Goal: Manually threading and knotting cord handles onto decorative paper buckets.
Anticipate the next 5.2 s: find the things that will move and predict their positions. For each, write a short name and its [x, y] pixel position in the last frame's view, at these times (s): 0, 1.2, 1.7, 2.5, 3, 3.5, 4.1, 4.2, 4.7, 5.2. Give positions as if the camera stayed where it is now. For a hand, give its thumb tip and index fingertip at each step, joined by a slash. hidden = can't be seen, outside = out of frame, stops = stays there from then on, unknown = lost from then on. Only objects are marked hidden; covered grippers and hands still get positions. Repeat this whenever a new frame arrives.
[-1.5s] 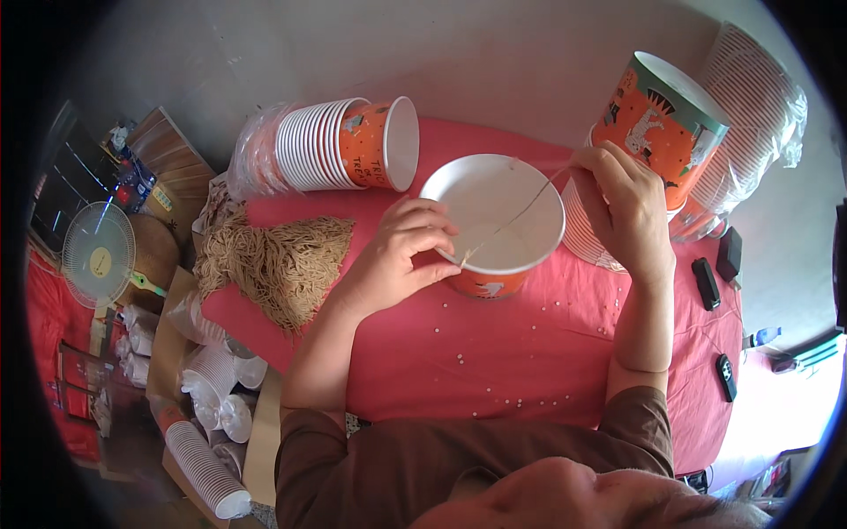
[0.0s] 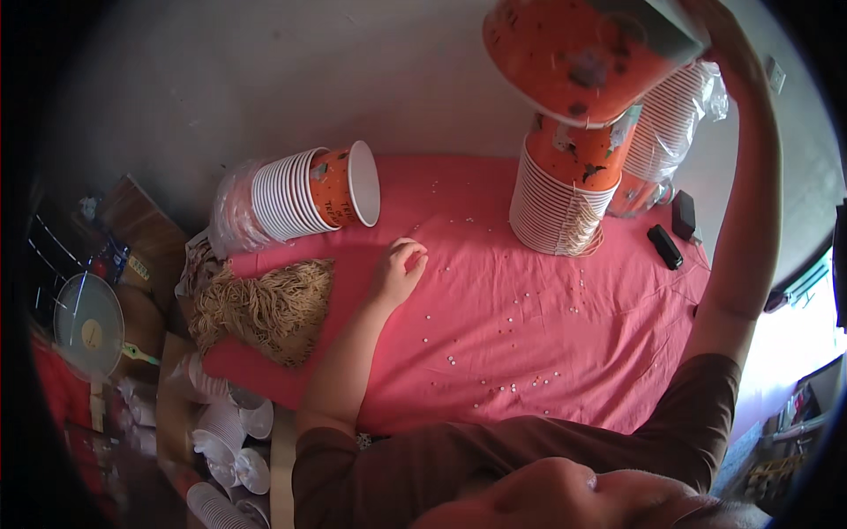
orange paper bucket: [593, 56] [580, 121] stops
orange paper bucket: [344, 186] [344, 186] [344, 186] [344, 186] [340, 188] [383, 189] [409, 239] [409, 243] [413, 232] [417, 240]
right hand: [682, 6]/outside [635, 86]/[609, 69] [633, 86]/[614, 73] [493, 145]/[494, 133] [358, 222]/[358, 202] [423, 197]/[416, 191] [478, 222]/[464, 220] [475, 233]/[461, 229] [484, 226]/[471, 219] [483, 188]/[465, 186]

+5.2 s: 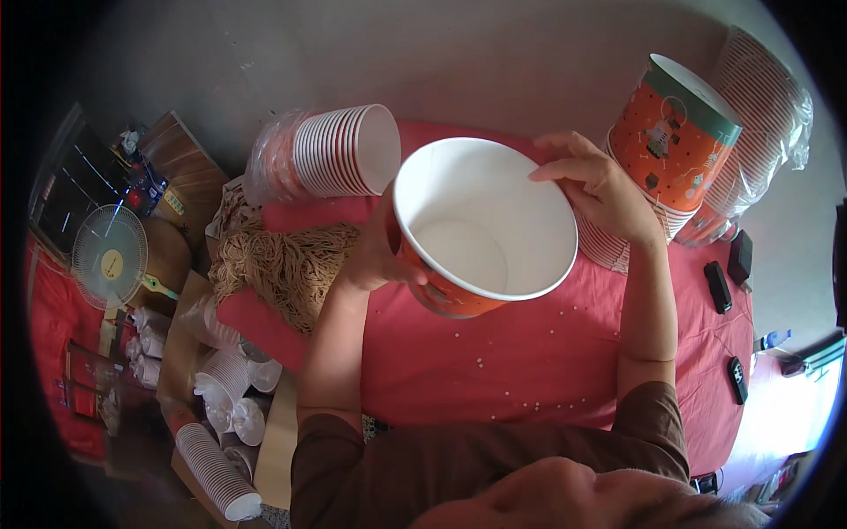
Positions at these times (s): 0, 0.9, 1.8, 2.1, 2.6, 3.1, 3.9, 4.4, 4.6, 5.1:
orange paper bucket: [479, 227] [483, 227] [496, 195] [496, 203] [497, 203] [497, 204] [493, 221] [496, 220] [496, 219] [492, 225]
tan cord handle: hidden hidden hidden hidden hidden hidden hidden [310, 251] [354, 251] [432, 273]
left hand: [428, 285]/[424, 172] [478, 248]/[432, 163] [469, 234]/[442, 185] [471, 246]/[488, 228] [472, 250]/[484, 241] [500, 283]/[499, 278] [313, 249]/[310, 248] [325, 248]/[321, 245] [343, 251]/[340, 248] [417, 275]/[416, 268]
right hand: [561, 182]/[542, 175] [512, 228]/[503, 220] [506, 233]/[507, 224] [499, 239]/[496, 230] [500, 239]/[497, 229] [509, 236]/[510, 221] [492, 269]/[495, 257] [491, 269]/[495, 257] [490, 268]/[494, 256] [469, 310]/[470, 273]

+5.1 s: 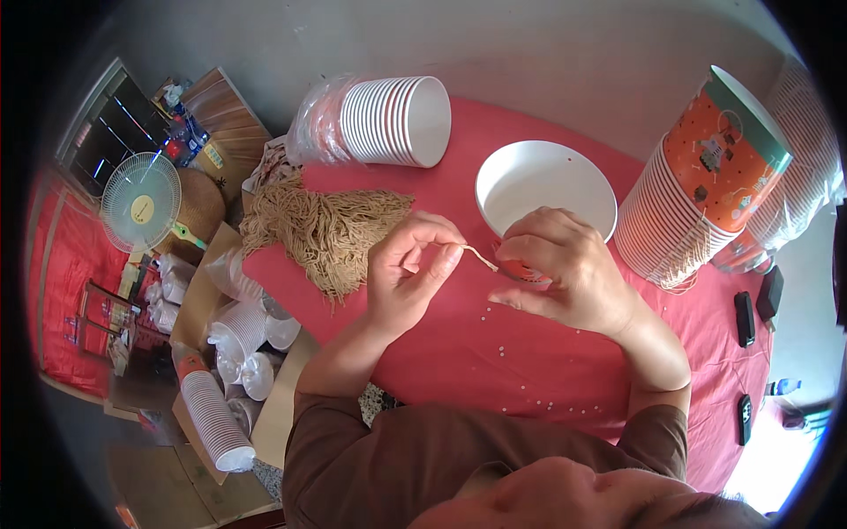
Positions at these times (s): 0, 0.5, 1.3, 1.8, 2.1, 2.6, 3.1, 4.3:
tan cord handle: [471, 250] [477, 261] [505, 270] [499, 261] [509, 254] [510, 251] [515, 252] [519, 258]
left hand: [455, 250]/[456, 242] [462, 261]/[460, 254] [498, 277]/[499, 263] [494, 265]/[489, 259] [501, 258]/[496, 255] [502, 254]/[496, 253] [507, 257]/[500, 256] [513, 263]/[505, 260]
right hand: [502, 294]/[510, 255] [501, 284]/[503, 261] [518, 277]/[521, 266] [529, 244]/[530, 234] [536, 229]/[534, 222] [539, 264]/[543, 250] [535, 262]/[537, 253] [532, 253]/[529, 253]

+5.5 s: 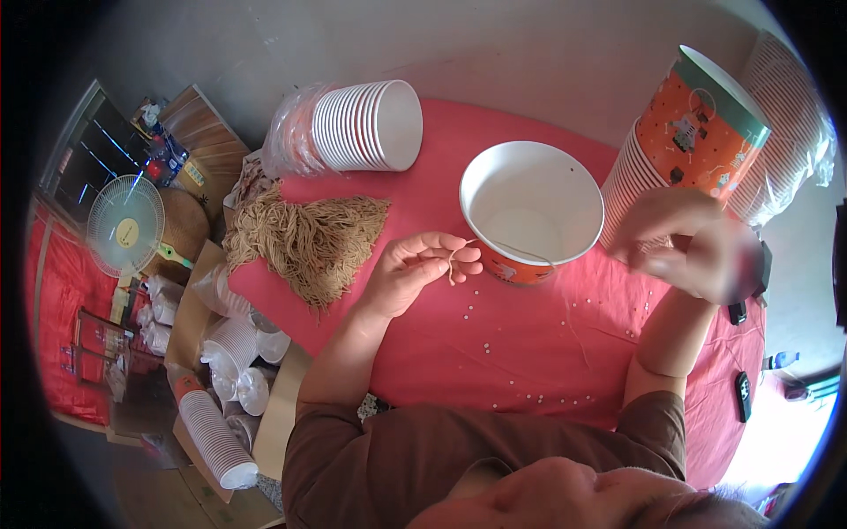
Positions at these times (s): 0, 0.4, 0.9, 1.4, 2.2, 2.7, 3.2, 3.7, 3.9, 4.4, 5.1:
tan cord handle: [516, 251] [528, 255] [526, 257] [533, 255] [505, 259] [511, 228] [501, 255] stops
left hand: [443, 262]/[459, 246] [448, 251]/[450, 240] [462, 204]/[473, 200] [487, 228]/[490, 220] [475, 223]/[483, 225] [475, 227]/[479, 220] [479, 234]/[486, 233] [481, 237]/[486, 232] [484, 241]/[484, 233] [486, 237]/[484, 231] [483, 244]/[481, 236]
right hand: [647, 268]/[629, 250] [541, 275]/[560, 259] [543, 263]/[545, 261] [524, 236]/[521, 230] [502, 236]/[502, 219] [536, 211]/[541, 203] [507, 239]/[511, 227] [504, 239]/[506, 226] [502, 238]/[505, 226] [502, 236]/[498, 231] [494, 243]/[511, 244]

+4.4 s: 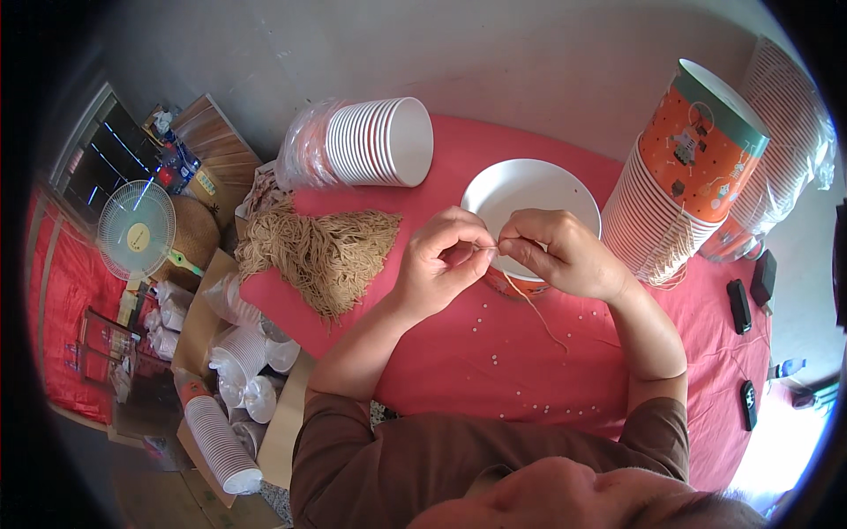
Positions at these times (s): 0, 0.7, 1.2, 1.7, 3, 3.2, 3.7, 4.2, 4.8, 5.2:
tan cord handle: [504, 271] [506, 274] [512, 274] [500, 249] [498, 249] [499, 248] [496, 258] [502, 265] [521, 247] [527, 204]
left hand: [492, 252]/[490, 246] [489, 259]/[487, 251] [477, 249]/[481, 250] [472, 239]/[482, 240] [485, 244]/[480, 239] [484, 241]/[477, 238] [484, 257]/[480, 249] [497, 271]/[492, 264] [489, 266]/[488, 260] [477, 237]/[475, 232]
right hand: [507, 251]/[503, 246] [499, 258]/[515, 259] [502, 257]/[502, 247] [501, 259]/[498, 243] [520, 257]/[517, 246] [525, 259]/[519, 246] [521, 262]/[521, 247] [520, 281]/[513, 263] [563, 243]/[561, 229] [583, 188]/[590, 185]

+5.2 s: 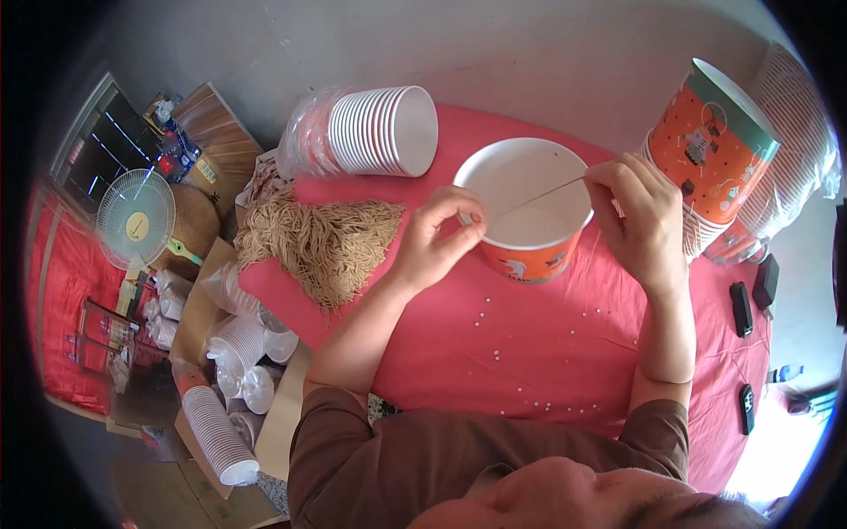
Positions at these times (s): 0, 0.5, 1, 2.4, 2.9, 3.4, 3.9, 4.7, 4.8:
orange paper bucket: [525, 209] [525, 209] [525, 209] [535, 197] [519, 184] stops
tan cord handle: [536, 198] [537, 203] [538, 203] [560, 174] [549, 188] [528, 205] [524, 200] [523, 187] [510, 187]
left hand: [483, 231]/[481, 226] [479, 238]/[477, 233] [479, 241]/[477, 239] [504, 252]/[509, 230] [469, 216]/[475, 204] [511, 258]/[533, 266] [504, 254]/[506, 250] [498, 253]/[495, 246] [503, 249]/[499, 237]
right hand: [594, 185]/[602, 182] [595, 185]/[599, 179] [603, 173]/[608, 174] [640, 210]/[631, 195] [610, 228]/[602, 217] [568, 222]/[557, 217] [556, 202]/[547, 192] [521, 255]/[519, 244] [532, 242]/[531, 232]

